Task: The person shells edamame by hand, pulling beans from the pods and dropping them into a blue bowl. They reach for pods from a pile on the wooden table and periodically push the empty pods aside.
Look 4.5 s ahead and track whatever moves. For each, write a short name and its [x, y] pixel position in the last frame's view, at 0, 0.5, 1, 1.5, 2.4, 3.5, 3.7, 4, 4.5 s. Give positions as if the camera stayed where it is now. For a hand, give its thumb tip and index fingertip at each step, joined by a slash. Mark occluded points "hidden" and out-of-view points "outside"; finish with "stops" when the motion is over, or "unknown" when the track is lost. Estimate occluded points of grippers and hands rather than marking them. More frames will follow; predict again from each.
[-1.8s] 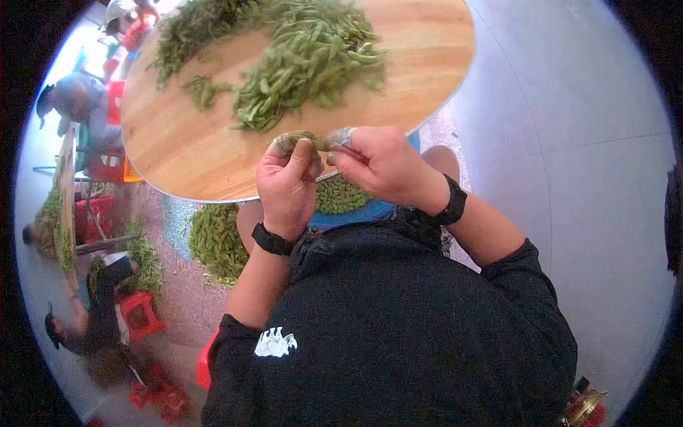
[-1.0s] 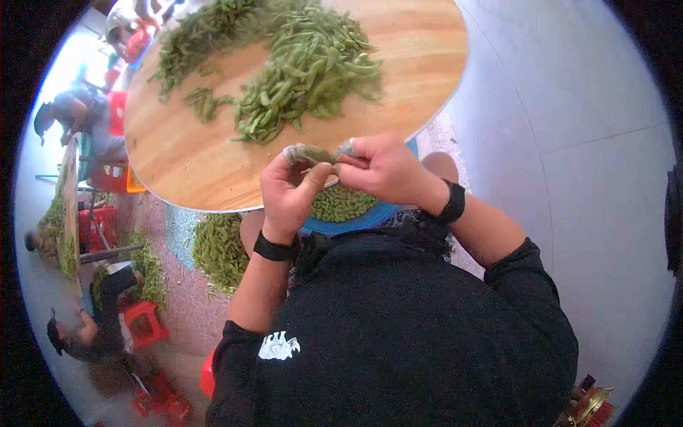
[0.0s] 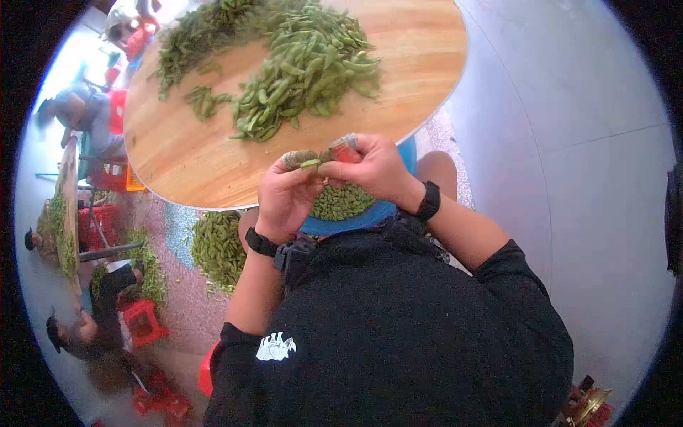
green edamame pod: [312, 163] [200, 222] hidden hidden hidden hidden hidden hidden hidden
green edamame pod: hidden hidden [328, 167] [316, 148] [321, 158] [326, 153] [335, 153] [336, 157] [337, 158]
left hand: [303, 165]/[307, 154] [197, 223]/[200, 201] [319, 152]/[334, 159] [314, 154]/[318, 149] [320, 160]/[323, 150] [338, 157]/[338, 158] [332, 159]/[335, 162] stops
right hand: [324, 174]/[330, 166] [364, 97]/[373, 91] [345, 158]/[342, 148] [333, 165]/[351, 160] [351, 163]/[358, 171] [354, 165]/[367, 164] [355, 153]/[363, 166] [355, 153]/[362, 148] [355, 157]/[366, 152]

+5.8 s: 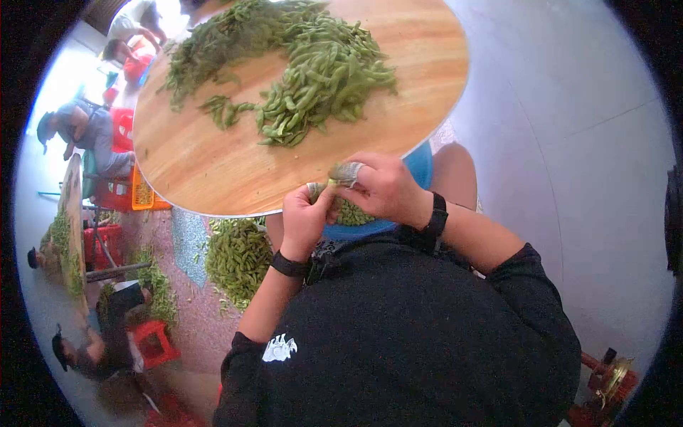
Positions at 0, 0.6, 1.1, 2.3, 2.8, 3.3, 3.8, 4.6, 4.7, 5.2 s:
green edamame pod: [332, 186] [364, 187] [376, 210] hidden hidden hidden hidden hidden hidden hidden
green edamame pod: hidden hidden hidden [363, 114] [332, 145] [341, 146] [348, 160] [364, 168] [363, 171] [367, 166]
left hand: [333, 189]/[336, 195] [360, 196]/[361, 193] [372, 218]/[371, 213] [347, 153]/[333, 125] [314, 147]/[325, 137] [330, 146]/[334, 136] [339, 158]/[342, 145] [364, 175]/[369, 174] stops
right hand: [342, 189]/[340, 175] [388, 180]/[389, 164] [384, 205]/[386, 198] [381, 100]/[374, 101] [375, 147]/[375, 153] [375, 151]/[370, 148] [380, 156]/[380, 164] [381, 168]/[386, 180] [383, 176]/[390, 183] [379, 160]/[386, 155]

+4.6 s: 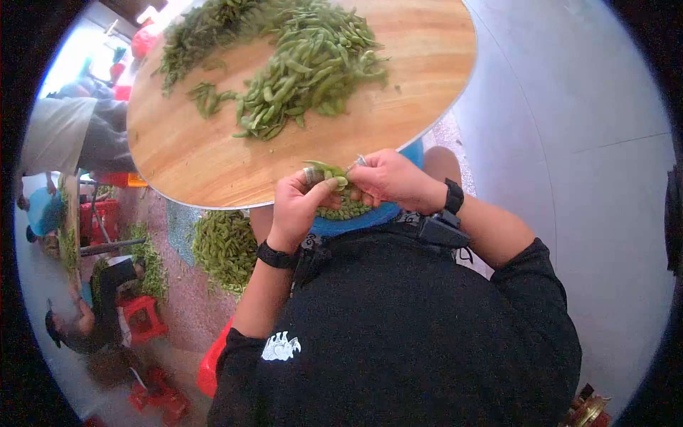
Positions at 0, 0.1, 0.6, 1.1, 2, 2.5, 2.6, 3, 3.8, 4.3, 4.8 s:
green edamame pod: [331, 172] [331, 175] [334, 170] [338, 186] [320, 182] [318, 187] [320, 187] [317, 190] hidden hidden hidden
left hand: [331, 180]/[337, 179] [332, 182]/[338, 182] [336, 182]/[340, 180] [322, 181]/[327, 180] [318, 181]/[319, 193] [304, 190]/[307, 186] [309, 196]/[309, 190] [325, 201]/[325, 201] [200, 241]/[175, 222] [321, 142]/[329, 135] [307, 150]/[316, 141]
right hand: [349, 173]/[354, 187] [352, 181]/[360, 190] [346, 165]/[356, 160] [342, 172]/[334, 160] [326, 185]/[342, 178] [354, 188]/[358, 172] [358, 196]/[360, 178] [333, 196]/[336, 171] [383, 76]/[386, 72] [351, 145]/[355, 145] [356, 162]/[361, 162]

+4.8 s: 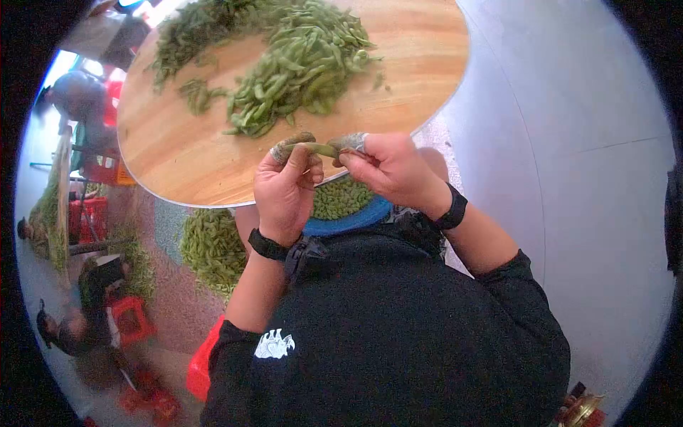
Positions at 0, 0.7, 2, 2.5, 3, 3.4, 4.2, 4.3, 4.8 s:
green edamame pod: [320, 149] [314, 166] [312, 187] [277, 172] hidden hidden hidden hidden hidden
green edamame pod: hidden hidden hidden hidden [362, 79] [300, 155] [333, 176] [332, 172] [210, 239]
left hand: [297, 147]/[307, 138] [330, 165]/[327, 158] [312, 191]/[308, 198] [265, 171]/[281, 154] [294, 161]/[298, 148] [299, 148]/[303, 139] [321, 177]/[323, 173] [320, 175]/[320, 169] [198, 239]/[198, 229]
right hand: [346, 159]/[351, 160] [348, 171]/[360, 170] [322, 194]/[320, 177] [368, 129]/[371, 119] [370, 81]/[364, 69] [342, 151]/[339, 147] [340, 170]/[343, 184] [338, 169]/[339, 182] [371, 195]/[378, 191]

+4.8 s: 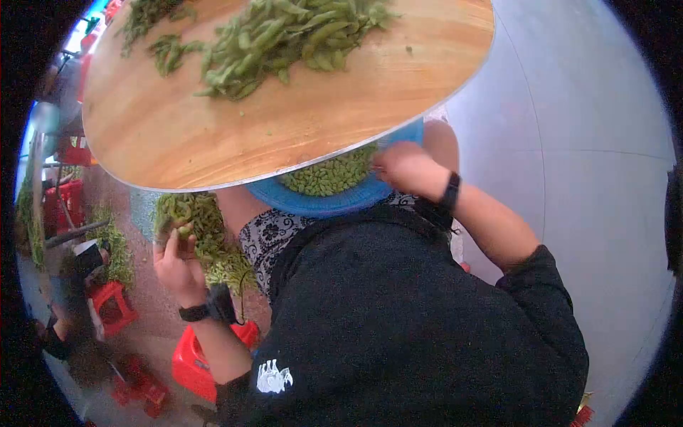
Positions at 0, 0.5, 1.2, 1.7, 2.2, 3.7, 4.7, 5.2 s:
green edamame pod: hidden hidden hidden hidden hidden [390, 71] [324, 91] [368, 102]
left hand: [166, 231]/[165, 218] [190, 238]/[170, 238] [200, 233]/[191, 226] [187, 212]/[176, 204] [202, 170]/[184, 157] [370, 102]/[366, 78] [298, 92]/[310, 79] [336, 96]/[351, 84]
right hand: [378, 172]/[385, 167] [370, 127]/[359, 109] [355, 172]/[358, 167] [411, 51]/[421, 51] [442, 57]/[447, 52] [409, 75]/[402, 63] [382, 98]/[371, 97] [411, 122]/[397, 118]

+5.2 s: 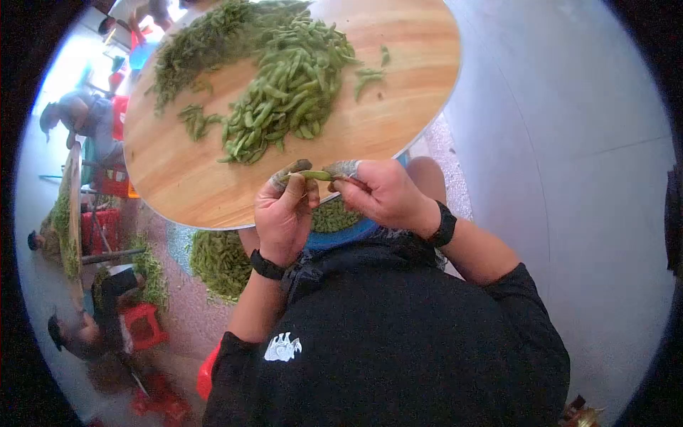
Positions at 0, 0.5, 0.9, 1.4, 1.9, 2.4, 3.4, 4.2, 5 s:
green edamame pod: [313, 175] [295, 184] [313, 206] [316, 220] [319, 230] [319, 235] [312, 243] hidden hidden
blue plastic bowl of shelled beans: [334, 208] [334, 208] [334, 208] [329, 206] [323, 222] stops
left hand: [292, 175]/[303, 163] [292, 182]/[298, 172] [319, 210]/[322, 204] [319, 239]/[310, 236] [329, 236]/[329, 236] [325, 243]/[325, 241] [315, 246]/[311, 253] [214, 260]/[195, 243] [292, 190]/[300, 173]
right hand: [341, 184]/[336, 181] [319, 191]/[329, 189] [335, 203]/[336, 210] [355, 232]/[360, 229] [327, 232]/[345, 220] [327, 240]/[346, 234] [323, 246]/[317, 236] [364, 84]/[362, 79] [333, 190]/[344, 183]

